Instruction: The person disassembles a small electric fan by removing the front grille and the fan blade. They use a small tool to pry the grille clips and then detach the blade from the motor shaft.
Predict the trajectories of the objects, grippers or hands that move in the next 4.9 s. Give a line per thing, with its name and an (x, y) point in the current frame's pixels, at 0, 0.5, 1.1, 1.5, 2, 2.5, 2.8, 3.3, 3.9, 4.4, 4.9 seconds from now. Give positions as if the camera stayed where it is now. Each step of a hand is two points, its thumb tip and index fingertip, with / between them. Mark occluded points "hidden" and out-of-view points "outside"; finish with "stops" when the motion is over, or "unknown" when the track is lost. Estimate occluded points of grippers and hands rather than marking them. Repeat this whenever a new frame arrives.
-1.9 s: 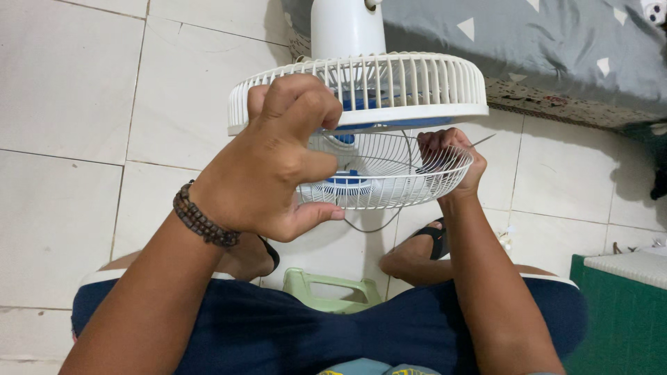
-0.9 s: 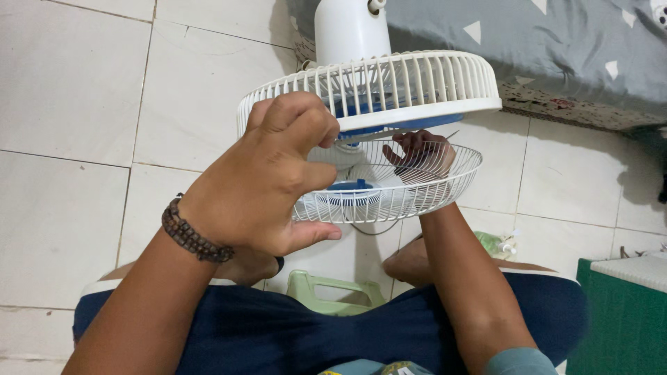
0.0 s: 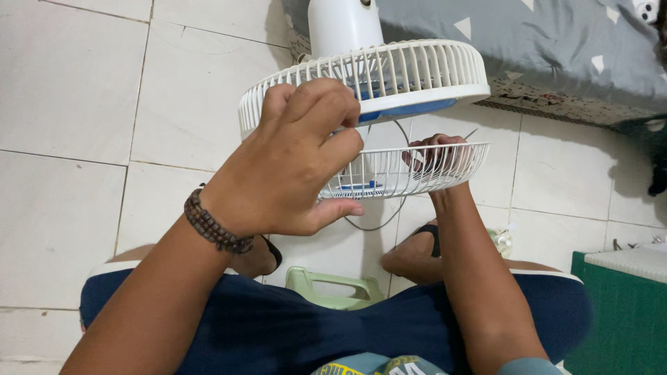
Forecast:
white wire front grille: (373, 173) (397, 176) (381, 196) (377, 208) (369, 200) (374, 208) (380, 201) (415, 203) (438, 228) (438, 240) (440, 234)
round blue grille cap: (360, 189) (392, 185) hidden hidden hidden (348, 203) (355, 197) (387, 191) (400, 201) (407, 205) (404, 198)
small screwdriver: (465, 138) (500, 134) (497, 174) (390, 175) hidden hidden hidden hidden (432, 193) (435, 198) (435, 192)
left hand: (356, 217)/(347, 155) (373, 228)/(365, 190) (365, 242)/(363, 216) (359, 251)/(362, 231) (382, 233)/(384, 235) (389, 251)/(391, 253) (394, 239)/(406, 237) (367, 212)/(372, 179) (401, 234)/(412, 177) (408, 235)/(423, 180) (398, 221)/(429, 176)
right hand: (450, 132)/(441, 148) (473, 132)/(457, 135) (469, 166)/(460, 162) (382, 193)/(384, 190) (367, 223)/(366, 205) (358, 228)/(356, 208) (360, 221)/(357, 201) (388, 194)/(382, 178) (404, 217)/(397, 198) (398, 213)/(390, 193) (400, 210)/(392, 187)

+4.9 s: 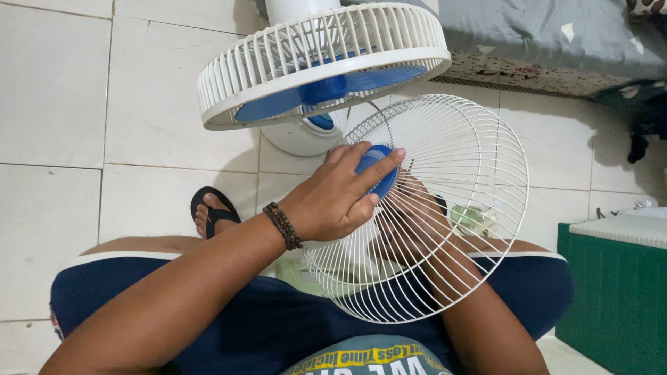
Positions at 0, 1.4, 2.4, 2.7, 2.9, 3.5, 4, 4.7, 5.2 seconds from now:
white wire front grille: (415, 208) (419, 208) (415, 214) (426, 224) (434, 225) (439, 215) (427, 214) (423, 191) (422, 178)
round blue grille cap: (375, 174) (379, 180) (379, 206) (377, 196) (370, 189) (357, 174) (363, 174) (355, 173) (356, 172)
small screwdriver: (410, 169) (421, 176) hidden hidden hidden hidden hidden hidden (424, 169)
left hand: (371, 198)/(397, 150) (395, 222)/(395, 145) (390, 255)/(402, 169) (387, 239)/(394, 157) (379, 224)/(387, 149) (356, 162)/(383, 141) (371, 167)/(386, 147) (355, 150)/(374, 143) (356, 149)/(374, 144)
right hand: (375, 189)/(369, 168) (374, 191)/(368, 173) (373, 193)/(366, 183) (376, 191)/(369, 183) (377, 188)/(369, 181) (388, 176)/(382, 175) (394, 169)/(384, 169) (404, 164)/(389, 158) (397, 166)/(393, 158)

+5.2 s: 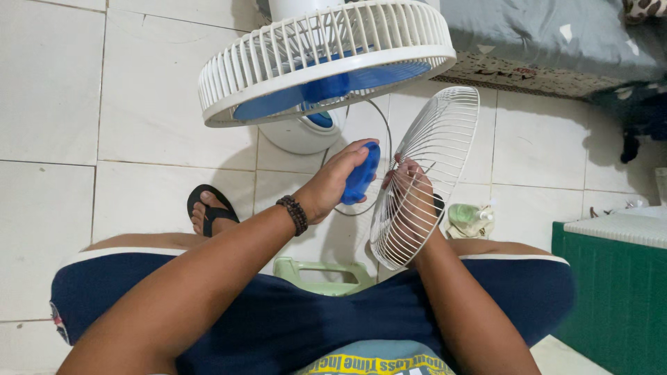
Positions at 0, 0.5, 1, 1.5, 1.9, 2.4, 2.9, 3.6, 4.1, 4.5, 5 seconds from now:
white wire front grille: (425, 179) (401, 170) (408, 150) (408, 143) (404, 141) (404, 135) (410, 135) stops
round blue grille cap: (361, 173) (336, 152) (357, 147) (399, 127) (393, 129) (396, 128) (396, 135) (422, 135) stops
small screwdriver: (427, 170) (410, 157) (398, 149) (390, 143) (394, 146) (393, 143) (405, 156) (417, 170) (437, 156) (401, 161) (452, 143)
left hand: (361, 151)/(378, 145) (331, 135)/(341, 127) (350, 146)/(363, 143) (366, 134)/(381, 135) (358, 138)/(364, 140) (361, 137)/(374, 144) (364, 140)/(376, 149) (349, 217)/(344, 215) (334, 219)/(329, 215) (314, 210)/(313, 201) (276, 160)/(277, 157)
right hand: (400, 167)/(396, 159) (385, 177)/(389, 169) (390, 166)/(396, 163) (389, 163)/(390, 158) (385, 164)/(389, 158) (387, 158)/(387, 155) (383, 150)/(379, 154) (415, 157)/(415, 160) (421, 166)/(424, 160) (404, 141)/(401, 135) (452, 114)/(460, 103)

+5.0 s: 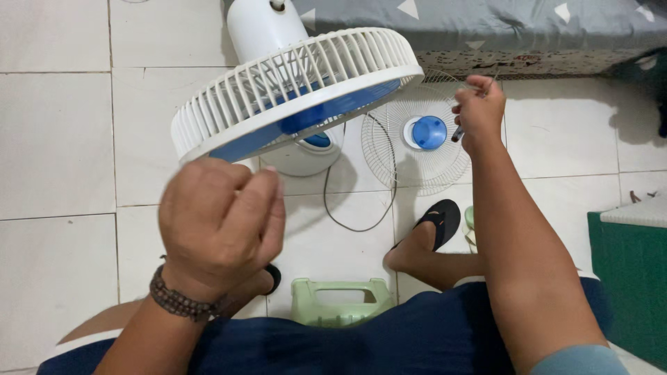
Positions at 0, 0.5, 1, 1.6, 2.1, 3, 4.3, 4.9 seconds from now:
small screwdriver: (462, 129) (445, 169) (438, 167) (425, 168) (411, 153) stops
white electric fan with blue blade: (297, 96) (286, 87) (274, 102) (285, 112) (300, 84) (317, 87) (321, 80) (322, 85)
left hand: (269, 182)/(268, 179) (220, 138)/(216, 141) (232, 137)/(242, 134) (229, 130)/(234, 107) (236, 113)/(230, 90) (255, 145)/(263, 129) (261, 142)/(248, 140) (260, 147)/(243, 148)
right hand: (458, 97)/(465, 85) (441, 162)/(447, 156) (433, 163)/(440, 165) (424, 164)/(430, 165) (412, 134)/(416, 136) (324, 144)/(326, 140) (318, 137)/(323, 133) (312, 137)/(324, 134)

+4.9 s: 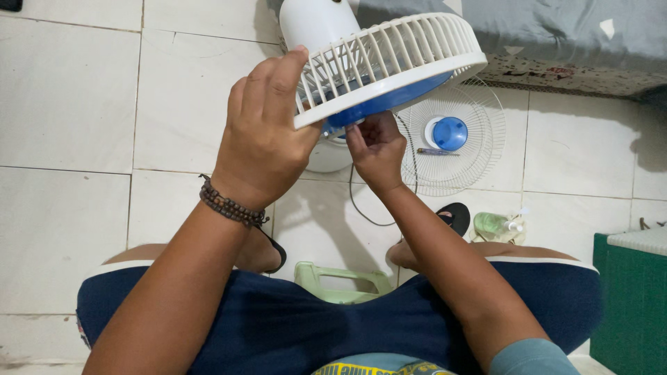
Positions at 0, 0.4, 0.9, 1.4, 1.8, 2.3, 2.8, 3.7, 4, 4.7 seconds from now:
right hand: (348, 123)/(359, 121) (346, 123)/(356, 121) (345, 122)/(352, 117) (347, 124)/(355, 120) (346, 125)/(362, 119) (352, 122)/(359, 125) (355, 122)/(357, 118) (362, 126)/(353, 128) (364, 120)/(353, 132) (366, 115)/(354, 137)

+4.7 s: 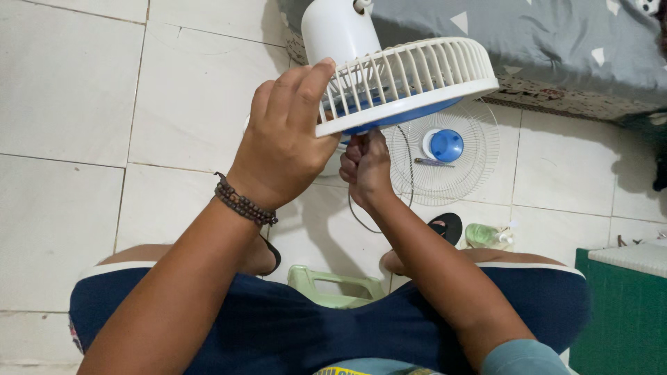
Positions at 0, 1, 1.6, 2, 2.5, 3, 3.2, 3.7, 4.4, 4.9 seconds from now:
right hand: (374, 123)/(361, 144) (377, 126)/(360, 140) (379, 125)/(362, 136) (366, 132)/(368, 136) (370, 128)/(362, 131) (379, 123)/(358, 137) (379, 126)/(362, 135) (372, 128)/(365, 134) (382, 123)/(359, 141) (362, 135)/(368, 137)

